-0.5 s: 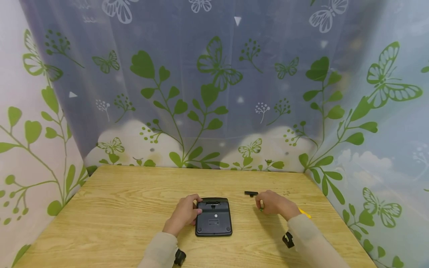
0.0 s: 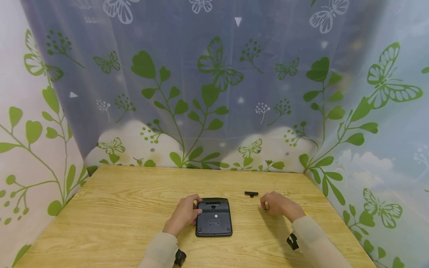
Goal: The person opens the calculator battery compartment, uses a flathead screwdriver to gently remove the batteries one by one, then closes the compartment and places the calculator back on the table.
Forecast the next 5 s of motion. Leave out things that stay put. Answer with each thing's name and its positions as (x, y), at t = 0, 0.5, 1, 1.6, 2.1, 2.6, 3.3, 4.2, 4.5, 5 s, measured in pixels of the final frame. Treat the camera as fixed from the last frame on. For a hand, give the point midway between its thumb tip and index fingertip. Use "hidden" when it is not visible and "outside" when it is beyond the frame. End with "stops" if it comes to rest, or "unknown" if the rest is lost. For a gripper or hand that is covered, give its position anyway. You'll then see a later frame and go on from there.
green battery: (266, 208) (268, 210) (269, 210) (269, 210) (269, 210) (271, 211) stops
right hand: (264, 207) (267, 208) (268, 207) (268, 206) (268, 207) (264, 204) (250, 193) (244, 191) stops

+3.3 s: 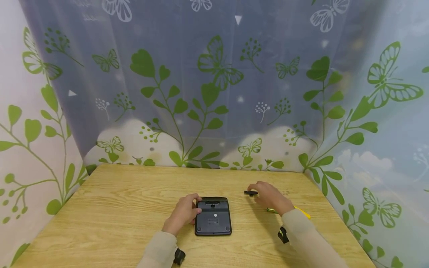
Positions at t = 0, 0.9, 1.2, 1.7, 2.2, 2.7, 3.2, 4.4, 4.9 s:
black battery cover: (251, 193) (248, 193) (247, 193) (248, 194) (248, 195) (248, 196) (247, 198) (224, 194) (215, 197)
right hand: (250, 193) (244, 191) (243, 191) (245, 192) (245, 195) (244, 196) (244, 197) (227, 192) (219, 195)

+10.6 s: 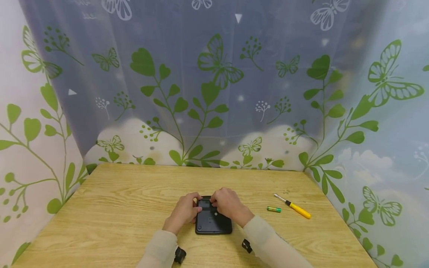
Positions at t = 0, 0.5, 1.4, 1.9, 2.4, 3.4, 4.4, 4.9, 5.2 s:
right hand: (212, 200) (213, 202) (216, 198) (215, 199) (217, 197) (225, 202) stops

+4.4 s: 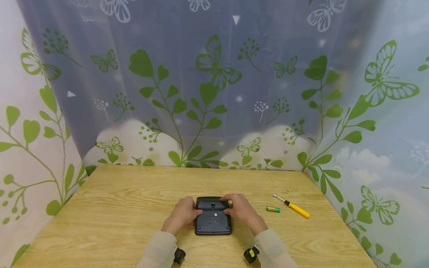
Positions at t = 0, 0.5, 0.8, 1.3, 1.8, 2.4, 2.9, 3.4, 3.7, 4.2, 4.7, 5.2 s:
black desktop calculator: (213, 216) (213, 216) (213, 216) (213, 215) (212, 214) (212, 211) (211, 205) (211, 202) (214, 203) (218, 205) (224, 205) (219, 209)
left hand: (200, 206) (200, 207) (200, 207) (201, 209) (202, 205) (202, 201) (207, 197) (206, 194) (209, 194) (216, 199) (218, 208) (219, 217)
right hand: (222, 202) (222, 202) (222, 203) (222, 203) (222, 202) (223, 201) (223, 201) (224, 195) (226, 185) (229, 180) (231, 187) (228, 195)

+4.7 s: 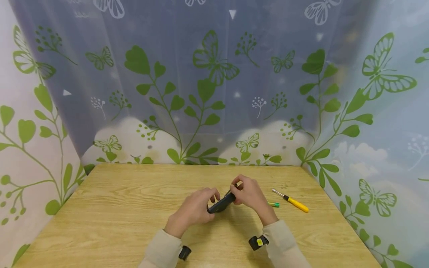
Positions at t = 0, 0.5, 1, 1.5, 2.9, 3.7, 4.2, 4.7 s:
black desktop calculator: (223, 201) (219, 206) (211, 212) (208, 216) (208, 209) (211, 209) (210, 205) (209, 202)
left hand: (217, 204) (219, 213) (209, 198) (199, 190) (198, 188) stops
right hand: (230, 184) (227, 191) (226, 194) (223, 196) (223, 190) (223, 191) (223, 189) (223, 187)

